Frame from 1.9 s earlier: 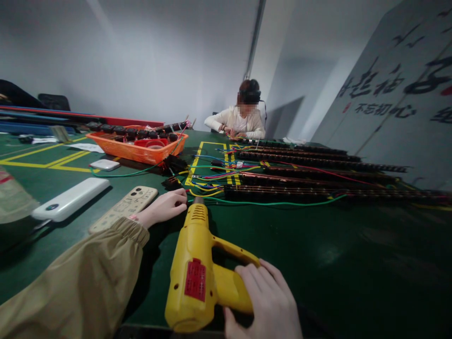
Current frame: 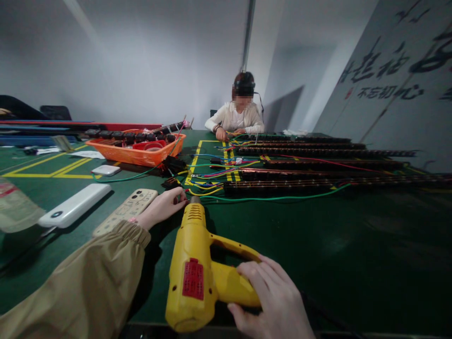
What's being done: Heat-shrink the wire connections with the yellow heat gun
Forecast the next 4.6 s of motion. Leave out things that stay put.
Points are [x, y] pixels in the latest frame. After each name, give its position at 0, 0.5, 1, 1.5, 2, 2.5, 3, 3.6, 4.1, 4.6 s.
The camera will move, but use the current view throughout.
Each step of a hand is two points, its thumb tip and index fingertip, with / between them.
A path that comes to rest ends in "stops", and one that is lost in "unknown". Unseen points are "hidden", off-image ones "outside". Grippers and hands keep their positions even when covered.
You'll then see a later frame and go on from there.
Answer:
yellow heat gun: [197, 268] [234, 266] [237, 265] [236, 265] [202, 262] [186, 262] [215, 263] [239, 262] [218, 263] [191, 264]
right hand: [238, 295]/[238, 274] [275, 300]/[278, 276] [279, 300]/[280, 273] [274, 298]/[270, 268] [235, 293]/[235, 264] [214, 292]/[221, 261] [248, 293]/[252, 262] [270, 295]/[279, 271] [249, 297]/[256, 271] [221, 292]/[227, 266]

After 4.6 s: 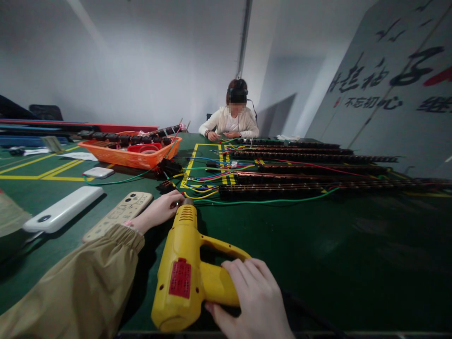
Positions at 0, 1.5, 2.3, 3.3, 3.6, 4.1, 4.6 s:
yellow heat gun: [186, 268] [206, 266] [206, 265] [204, 266] [182, 269] [176, 269] [202, 267]
left hand: [183, 206]/[187, 206] [190, 203]/[191, 198] [192, 198]/[183, 207] [182, 196]/[181, 204] [182, 193]/[179, 204] [181, 193]/[179, 201] [183, 192]/[176, 204]
right hand: [216, 296]/[222, 269] [228, 299]/[242, 273] [233, 298]/[238, 263] [228, 294]/[227, 272] [203, 296]/[210, 275] [200, 292]/[206, 276] [227, 288]/[228, 273]

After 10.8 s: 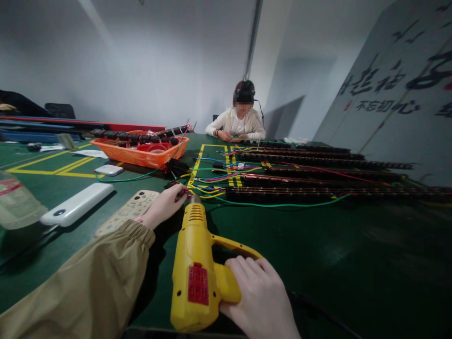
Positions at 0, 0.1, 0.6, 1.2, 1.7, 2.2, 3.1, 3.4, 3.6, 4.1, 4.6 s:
yellow heat gun: [198, 268] [207, 269] [230, 259] [230, 258] [220, 264] [195, 270] [182, 267] [190, 272] [204, 272] [224, 259] [230, 246]
left hand: [188, 195]/[189, 194] [190, 196]/[188, 196] [192, 196]/[186, 204] [193, 198]/[189, 205] [188, 194]/[186, 198] [185, 191]/[185, 196] [185, 191]/[183, 198] [185, 191]/[182, 199] [185, 192]/[182, 200] [185, 190]/[183, 201] [189, 193]/[183, 206]
right hand: [221, 292]/[226, 275] [228, 292]/[233, 275] [257, 286]/[255, 269] [256, 289]/[254, 267] [241, 295]/[246, 273] [214, 303]/[226, 279] [199, 298]/[215, 275] [210, 301]/[223, 277] [223, 299]/[233, 277] [245, 286]/[252, 270] [250, 271]/[256, 257]

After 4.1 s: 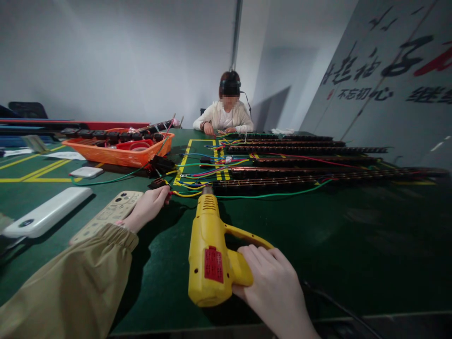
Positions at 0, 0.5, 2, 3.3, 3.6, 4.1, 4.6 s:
yellow heat gun: [212, 252] [218, 239] [180, 272] [221, 242] [219, 249] [197, 268] [172, 275]
right hand: [233, 277]/[239, 261] [238, 262]/[243, 248] [200, 304]/[213, 274] [241, 266]/[244, 248] [243, 271]/[243, 256] [219, 291]/[226, 271] [193, 303]/[206, 276]

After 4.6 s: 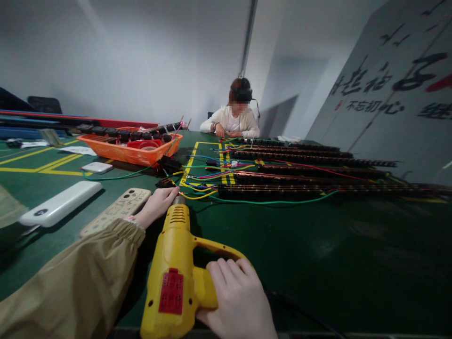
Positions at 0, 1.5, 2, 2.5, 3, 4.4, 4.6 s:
yellow heat gun: [175, 274] [227, 255] [229, 255] [218, 249] [196, 264] [217, 263] [217, 262]
left hand: [180, 188]/[176, 201] [185, 192]/[182, 181] [187, 193]/[186, 193] [189, 196]/[188, 197] [188, 191]/[184, 202] [188, 197]/[176, 209] [189, 198]/[174, 209]
right hand: [194, 304]/[209, 278] [251, 277]/[252, 263] [250, 282]/[253, 259] [237, 268]/[242, 257] [212, 282]/[223, 266] [234, 284]/[240, 264] [234, 282]/[241, 263]

